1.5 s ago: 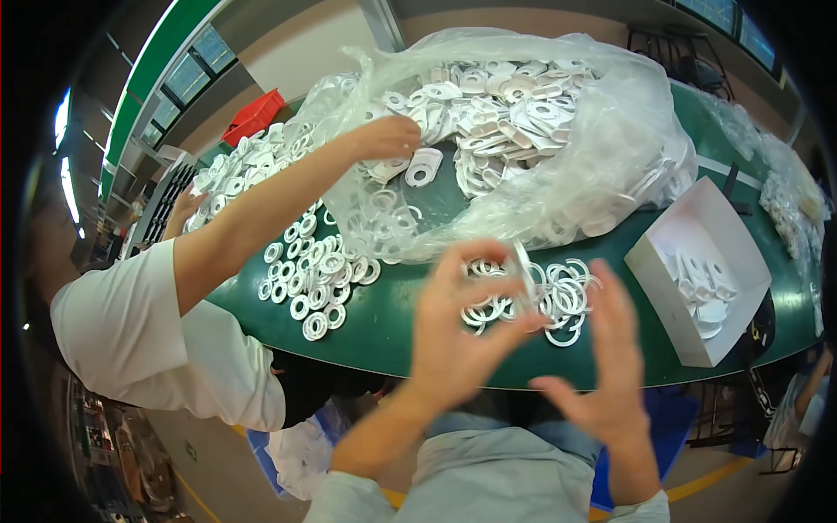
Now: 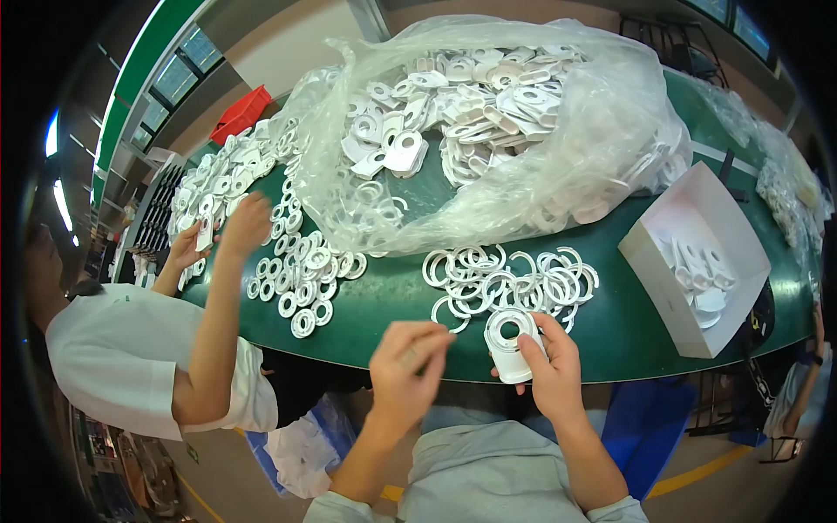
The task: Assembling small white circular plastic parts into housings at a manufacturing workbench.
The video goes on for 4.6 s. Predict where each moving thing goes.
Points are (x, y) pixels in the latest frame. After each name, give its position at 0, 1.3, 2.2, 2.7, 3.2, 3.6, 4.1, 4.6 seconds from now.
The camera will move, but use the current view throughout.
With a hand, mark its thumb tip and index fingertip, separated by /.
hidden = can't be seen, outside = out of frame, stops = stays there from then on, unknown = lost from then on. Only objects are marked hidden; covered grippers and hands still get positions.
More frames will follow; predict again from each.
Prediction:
white plastic housing: (511, 345) (503, 350) (513, 351) (501, 363) (533, 377) (746, 272) hidden hidden
white plastic housing: (407, 153) (407, 153) (407, 153) (407, 153) (407, 153) (404, 150) (489, 210) (499, 328)
white C-shaped plastic ring: (450, 315) (493, 328) (507, 334) (502, 347) (527, 364) hidden hidden hidden
left hand: (446, 349)/(453, 334) (495, 312)/(500, 302) (486, 345)/(488, 331) (489, 348)/(495, 332) (482, 356)/(491, 322) (409, 176)/(395, 158) (493, 249)/(471, 200) (352, 285)/(342, 273)
right hand: (520, 338)/(512, 321) (507, 349)/(497, 322) (513, 349)/(502, 332) (503, 347)/(492, 357) (552, 362)/(540, 362) (747, 271)/(754, 253) (621, 329)/(618, 291) (513, 330)/(499, 309)

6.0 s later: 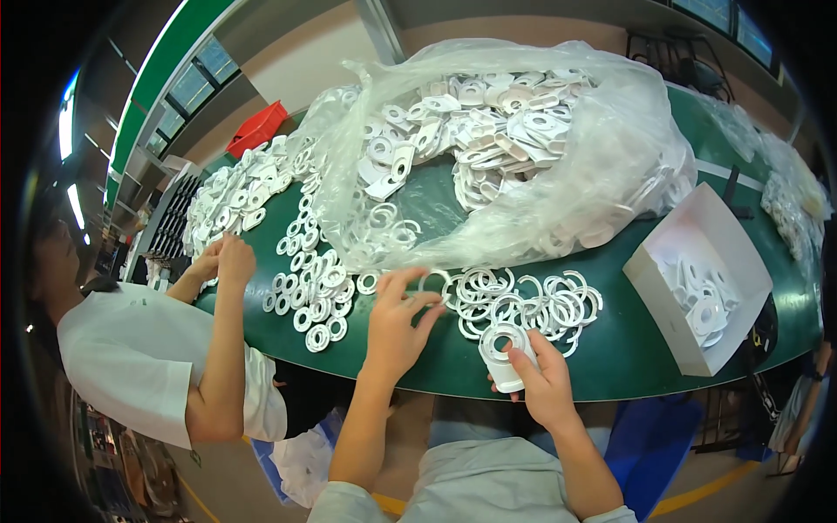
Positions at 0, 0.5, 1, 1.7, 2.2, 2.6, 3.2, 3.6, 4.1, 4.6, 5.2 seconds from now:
white plastic housing: (506, 356) (497, 353) (499, 350) (501, 351) (505, 356) (506, 361) (496, 369) (497, 376) (493, 369) (745, 302) hidden
white C-shaped plastic ring: (435, 286) (416, 330) (475, 346) (494, 337) (500, 342) (501, 347) (494, 353) (494, 357) (488, 357) hidden hidden
white round plastic insert: (502, 344) (492, 341) (493, 337) (494, 338) (500, 343) (501, 350) (495, 354) (491, 357) (486, 361) hidden hidden
left hand: (438, 310)/(437, 299) (415, 323)/(402, 302) (458, 329)/(455, 322) (473, 334)/(468, 326) (474, 342)/(475, 331) (479, 350)/(484, 336) (480, 355)/(484, 338) (490, 356)/(483, 346) (468, 362)/(475, 340) (467, 251)/(472, 240) (489, 197)/(491, 178)
right hand: (512, 350)/(503, 350) (501, 344)/(494, 346) (518, 329)/(495, 338) (505, 347)/(494, 337) (506, 359)/(497, 337) (508, 354)/(497, 345) (502, 354)/(493, 364) (499, 349)/(494, 368) (502, 355)/(493, 362) (733, 316)/(750, 290) (634, 369)/(630, 354)

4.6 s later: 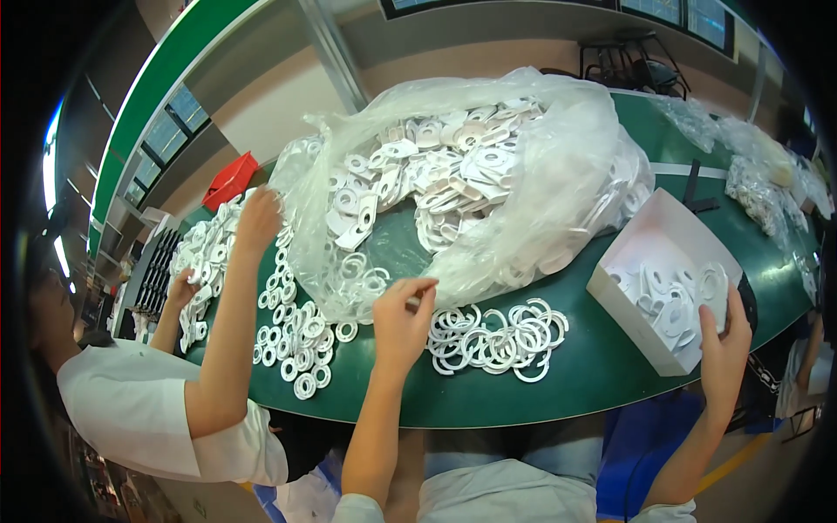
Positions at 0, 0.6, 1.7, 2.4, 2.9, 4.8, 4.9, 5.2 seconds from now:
white plastic housing: hidden (453, 211) (465, 386) (464, 391) (462, 389) (477, 395) stops
white round plastic insert: hidden hidden (404, 369) (453, 385) (457, 387) (475, 387) (473, 389) (468, 389)
left hand: (431, 293)/(435, 283) (447, 239)/(447, 221) (394, 374)/(395, 368) (446, 398)/(440, 379) (456, 400)/(451, 381) (458, 398)/(462, 365) (463, 402)/(466, 371) (456, 401)/(458, 378)
right hand: (702, 312)/(718, 282) (604, 383)/(596, 369) (473, 387)/(464, 373) (473, 392)/(465, 371) (470, 406)/(468, 365) (491, 376)/(471, 358) (487, 379)/(471, 358) (478, 382)/(473, 358)

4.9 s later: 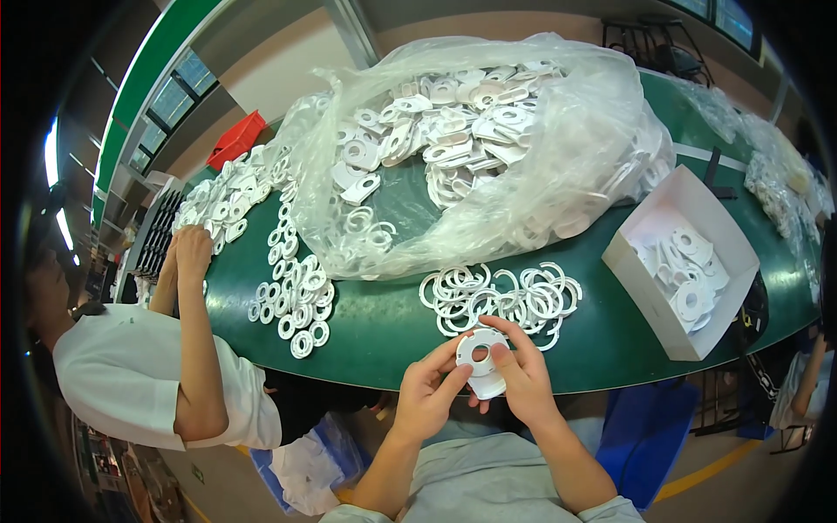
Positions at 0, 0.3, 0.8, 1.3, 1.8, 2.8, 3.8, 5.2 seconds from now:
white plastic housing: (483, 362) (477, 361) (531, 362) (554, 380) (544, 368) (543, 374) (534, 381) (522, 378)
white C-shaped plastic ring: hidden hidden hidden hidden (508, 308) (544, 361) (535, 366) (519, 362)
white round plastic insert: (480, 353) (475, 353) (533, 356) (556, 362) (545, 351) (545, 360) (534, 371) (518, 366)
left hand: (469, 366)/(474, 333) (461, 365)/(465, 341) (508, 395)/(525, 357) (531, 316)/(536, 307) (489, 296)/(491, 284) (517, 387)/(526, 381) (512, 370)/(516, 355) (518, 375)/(517, 346)
right hand: (496, 343)/(480, 321) (486, 346)/(482, 321) (524, 379)/(513, 347) (577, 358)/(543, 356) (572, 346)/(531, 345) (552, 402)/(535, 353) (529, 390)/(525, 365) (546, 361)/(513, 363)

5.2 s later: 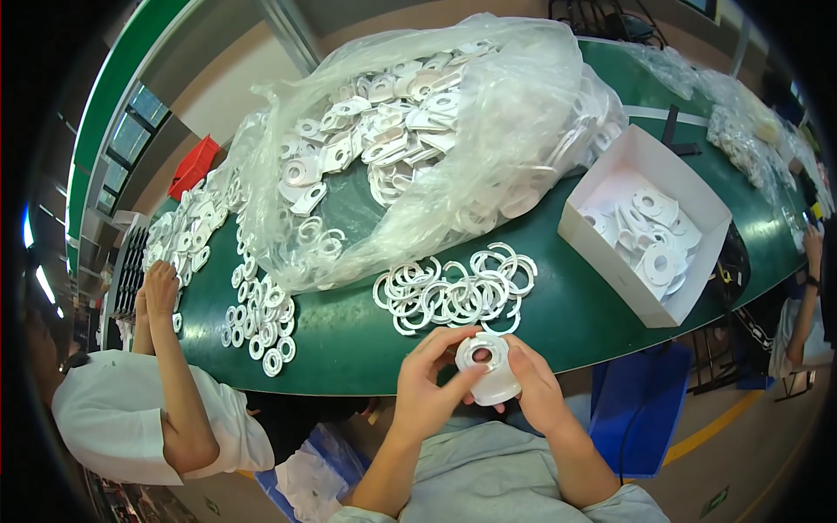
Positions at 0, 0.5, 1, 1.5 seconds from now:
white plastic housing: (488, 367) (493, 373) (704, 230) hidden
left hand: (483, 365)/(478, 335) (479, 378)/(479, 341) (361, 208)/(362, 190) (338, 160)/(333, 153)
right hand: (509, 347)/(478, 353) (488, 386)/(480, 358) (701, 250)/(711, 212) (654, 288)/(645, 255)

